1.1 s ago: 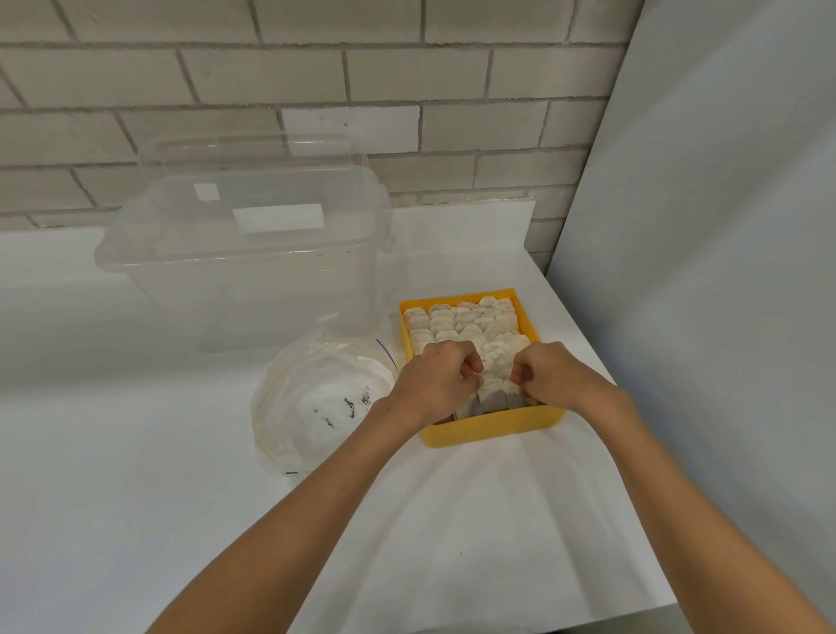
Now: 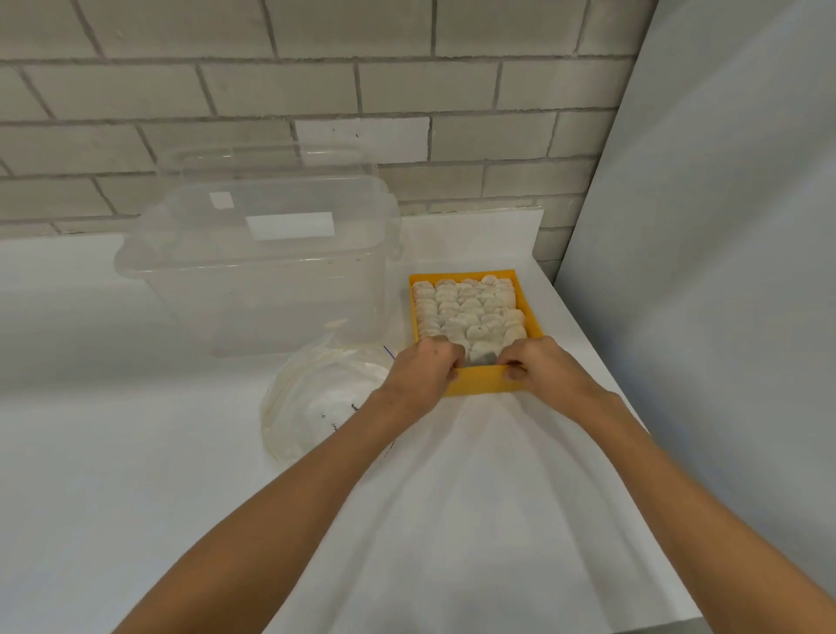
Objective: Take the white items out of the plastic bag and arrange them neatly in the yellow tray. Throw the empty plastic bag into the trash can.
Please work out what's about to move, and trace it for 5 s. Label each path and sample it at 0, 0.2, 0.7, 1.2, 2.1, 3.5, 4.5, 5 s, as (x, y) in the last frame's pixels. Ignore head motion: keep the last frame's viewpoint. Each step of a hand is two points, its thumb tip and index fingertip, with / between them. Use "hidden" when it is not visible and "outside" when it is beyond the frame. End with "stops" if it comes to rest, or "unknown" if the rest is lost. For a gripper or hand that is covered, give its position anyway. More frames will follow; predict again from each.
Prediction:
yellow tray of white items: (472, 329) (460, 305) (449, 279) (451, 281) (451, 281) (451, 281) hidden hidden
clear plastic bag: (327, 403) (327, 403) (327, 403) (327, 403) (380, 424) (537, 443) outside outside
left hand: (451, 366)/(459, 363) (442, 335)/(450, 334) (431, 304)/(434, 299) (404, 316)/(420, 306) (389, 446)/(372, 372) (519, 432)/(515, 404) outside outside
right hand: (514, 369)/(499, 372) (500, 336)/(487, 338) (486, 309)/(477, 311) (449, 308)/(434, 299) (360, 360)/(374, 345) (557, 468)/(560, 388) outside outside

